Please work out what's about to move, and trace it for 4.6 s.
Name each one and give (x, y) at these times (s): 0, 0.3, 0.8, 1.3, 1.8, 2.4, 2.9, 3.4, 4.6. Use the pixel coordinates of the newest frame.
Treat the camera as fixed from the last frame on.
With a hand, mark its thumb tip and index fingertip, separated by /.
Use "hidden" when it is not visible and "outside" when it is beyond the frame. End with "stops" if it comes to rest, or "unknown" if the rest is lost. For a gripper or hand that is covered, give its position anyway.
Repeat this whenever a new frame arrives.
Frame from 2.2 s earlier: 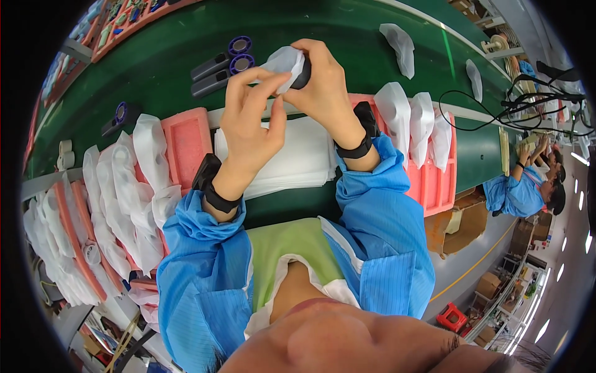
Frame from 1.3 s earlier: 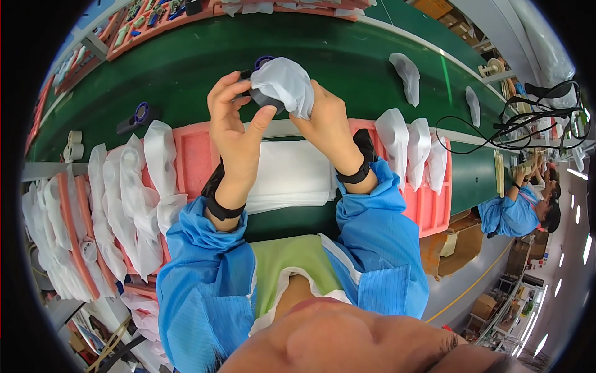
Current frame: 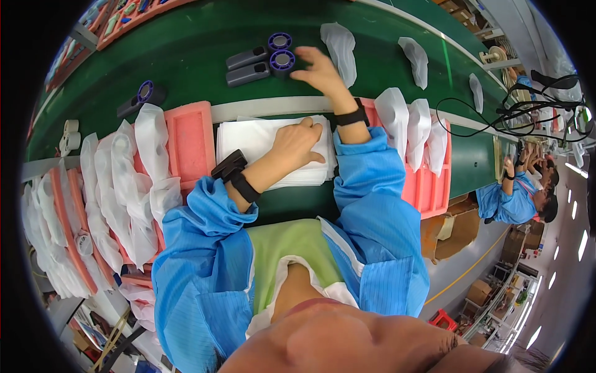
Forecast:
dark gray handheld fan with purple ring: (263, 69) (269, 67) (384, 58) (318, 80) (298, 85) (259, 72) (268, 61) (280, 51) (366, 49)
translucent white sleeve bag: (261, 145) (266, 141) (298, 127) (274, 68) (285, 68) (261, 53) (277, 53) (284, 50) (369, 52)
left hand: (320, 152)/(311, 138) (321, 143)/(313, 137) (315, 112)/(311, 110) (272, 62)/(275, 57) (280, 77)/(278, 54) (282, 79)/(270, 44) (280, 77)/(257, 49) (283, 72)/(269, 68) (322, 140)/(319, 137)
right hand: (293, 74)/(299, 50) (281, 79)/(289, 50) (383, 77)/(403, 44) (320, 100)/(318, 54) (295, 100)/(295, 47) (287, 99)/(302, 52) (285, 88)/(292, 63) (289, 86)/(300, 65) (343, 51)/(353, 31)

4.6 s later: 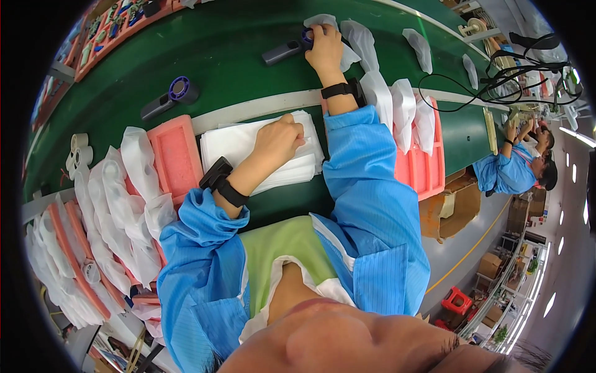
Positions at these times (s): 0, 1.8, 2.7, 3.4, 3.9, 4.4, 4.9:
dark gray handheld fan with purple ring: (289, 48) (241, 102) (227, 85) (229, 102) (329, 48) stops
dark gray handheld fan with purple ring: (170, 98) (170, 98) (170, 98) (170, 98) (170, 98) (246, 74) (329, 81)
translucent white sleeve bag: (251, 145) (222, 98) (234, 69) (231, 106) (331, 52) stops
translucent white sleeve bag: hidden hidden hidden hidden (235, 156) (242, 149) (253, 134)
left hand: (300, 141)/(296, 139) (226, 98)/(213, 74) (211, 103)/(185, 81) (204, 98)/(195, 97) (297, 156)/(289, 148) (294, 145)/(289, 140) (259, 106)/(257, 109)
right hand: (311, 47)/(317, 26) (246, 116)/(234, 72) (242, 114)/(237, 85) (256, 114)/(251, 93) (241, 83)/(244, 56) (242, 87)/(247, 55) (343, 102)/(346, 49)

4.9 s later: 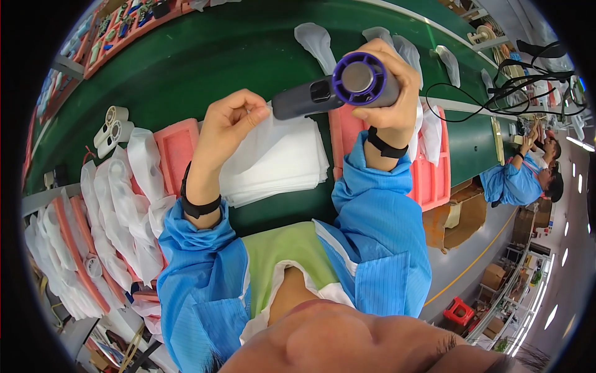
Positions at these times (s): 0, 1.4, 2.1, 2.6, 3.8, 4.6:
dark gray handheld fan with purple ring: (335, 90) (278, 78) (230, 84) (226, 90) (358, 60) (358, 60)
white handheld fan: (116, 136) (116, 136) (116, 136) (116, 136) (116, 136) (238, 108)
translucent white sleeve bag: (261, 138) (265, 73) (242, 71) (231, 77) (357, 63) (357, 63)
translucent white sleeve bag: hidden hidden hidden hidden (234, 169) (261, 165)
left hand: (268, 111)/(266, 113) (268, 113)/(268, 84) (222, 100)/(192, 75) (243, 105)/(223, 95) (307, 175)/(300, 156) (278, 151)/(275, 145)
right hand: (350, 111)/(354, 58) (259, 92)/(269, 53) (254, 102)/(255, 75) (254, 102)/(260, 84) (161, 137)/(154, 115) (307, 99)/(320, 49)

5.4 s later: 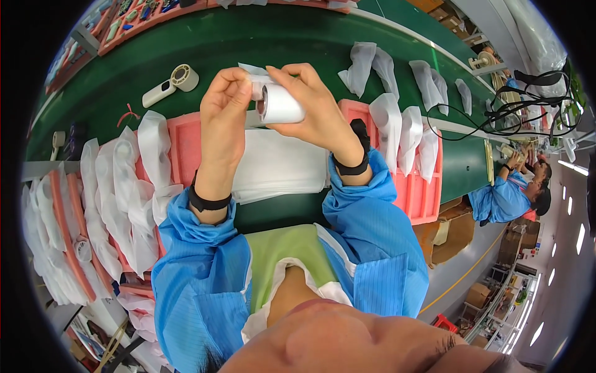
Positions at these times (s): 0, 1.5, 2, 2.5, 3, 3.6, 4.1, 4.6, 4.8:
white handheld fan: (279, 103) (265, 76) (267, 107) (301, 75) (191, 143) stops
cream handheld fan: (171, 85) (171, 85) (171, 85) (171, 85) (171, 85) (199, 107) (360, 114) (266, 104) (255, 110)
translucent white sleeve bag: (256, 80) (269, 74) (267, 105) (293, 84) (190, 146) stops
translucent white sleeve bag: hidden hidden hidden (241, 167) (241, 167) (251, 164) (285, 145) (253, 86) (253, 88)
left hand: (245, 83)/(247, 76) (265, 97)/(249, 84) (230, 90)/(231, 89) (310, 174)/(311, 162) (310, 169)/(315, 147) (309, 169)/(307, 162) (304, 128)/(301, 131) (233, 83)/(238, 81) (241, 95)/(242, 88)
right hand: (274, 125)/(269, 74) (266, 106)/(266, 85) (255, 144)/(254, 89) (237, 129)/(248, 93) (185, 130)/(189, 100) (241, 93)/(249, 59) (385, 122)/(394, 82) (274, 120)/(271, 77) (269, 124)/(264, 79)

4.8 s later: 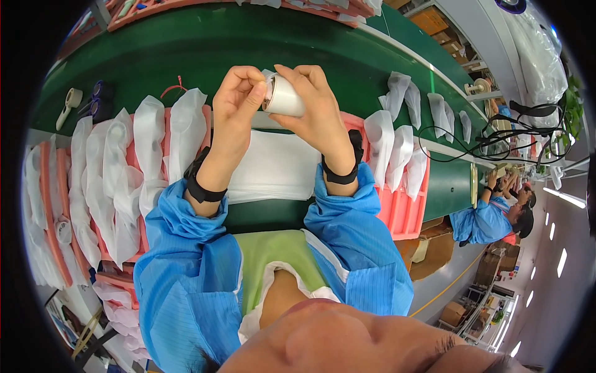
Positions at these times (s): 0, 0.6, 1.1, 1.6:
cream handheld fan: (283, 95) (277, 111) (300, 79) (263, 88)
translucent white sleeve bag: (267, 79) (260, 92) (291, 74) (272, 81)
left hand: (258, 82)/(259, 75) (263, 82)/(262, 64) (285, 109)/(294, 83) (278, 96)/(270, 62)
right hand: (278, 117)/(282, 71) (271, 136)/(268, 84) (284, 90)/(305, 58) (279, 115)/(282, 68)

